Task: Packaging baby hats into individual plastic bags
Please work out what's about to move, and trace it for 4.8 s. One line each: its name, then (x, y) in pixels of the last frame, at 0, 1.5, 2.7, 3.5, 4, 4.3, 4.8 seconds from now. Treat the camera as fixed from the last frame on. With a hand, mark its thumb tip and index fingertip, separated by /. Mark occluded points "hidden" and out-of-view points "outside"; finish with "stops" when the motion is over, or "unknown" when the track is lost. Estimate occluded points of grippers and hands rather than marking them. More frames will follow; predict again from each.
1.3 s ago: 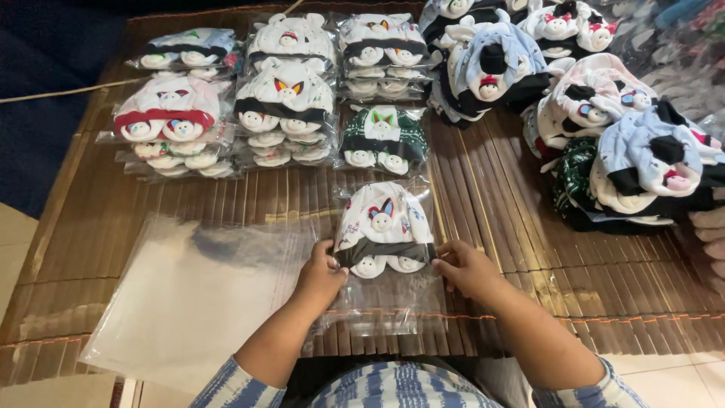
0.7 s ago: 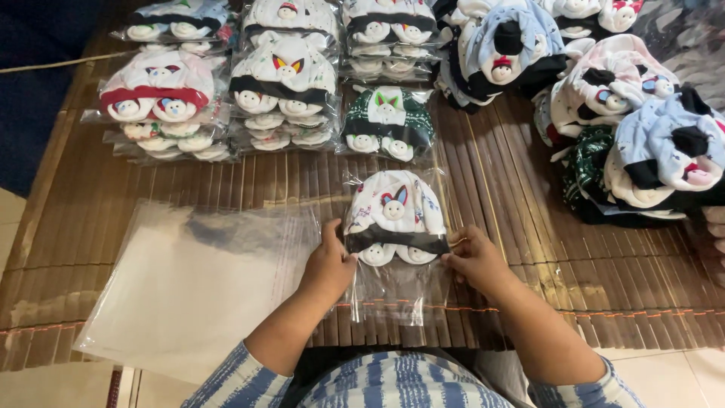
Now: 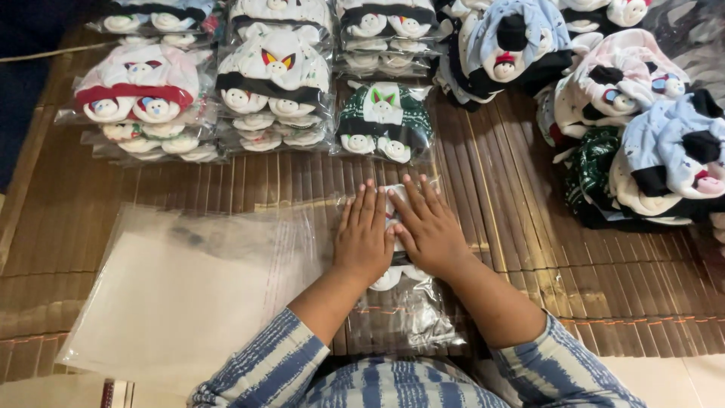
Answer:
left hand: (391, 228)/(382, 190) (395, 224)/(373, 181) (396, 234)/(387, 194) (340, 273)/(329, 244) (336, 267)/(328, 244) (341, 277)/(332, 262) (342, 284)/(342, 279)
right hand: (395, 228)/(389, 192) (398, 216)/(398, 183) (396, 234)/(391, 198) (470, 268)/(465, 266) (460, 267)/(458, 266) (458, 277)/(456, 273) (455, 282)/(455, 279)

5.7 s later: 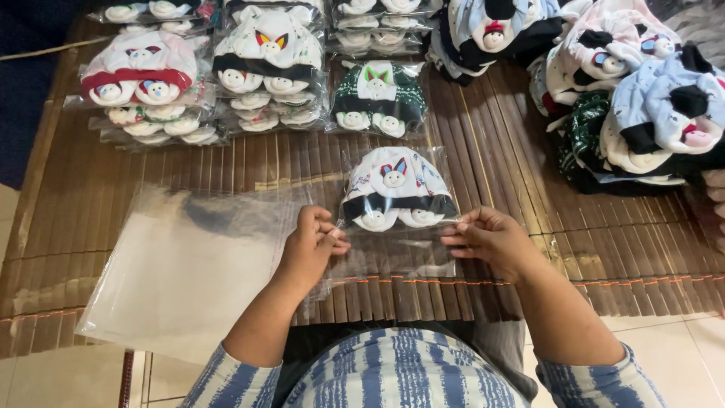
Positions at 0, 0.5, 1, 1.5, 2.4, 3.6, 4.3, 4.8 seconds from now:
white bunny hat set in clear plastic bag: (397, 195) (406, 179) (400, 192) (398, 195) (390, 188) (389, 193) stops
left hand: (333, 232)/(327, 217) (338, 235)/(344, 219) (344, 237)/(343, 221) (342, 231)/(334, 206) (386, 165)/(378, 132) (384, 177)/(378, 146) stops
right hand: (462, 226)/(462, 223) (475, 220)/(476, 211) (460, 226)/(463, 230) (460, 224)/(463, 223) (394, 166)/(393, 134) (390, 177)/(386, 148) stops

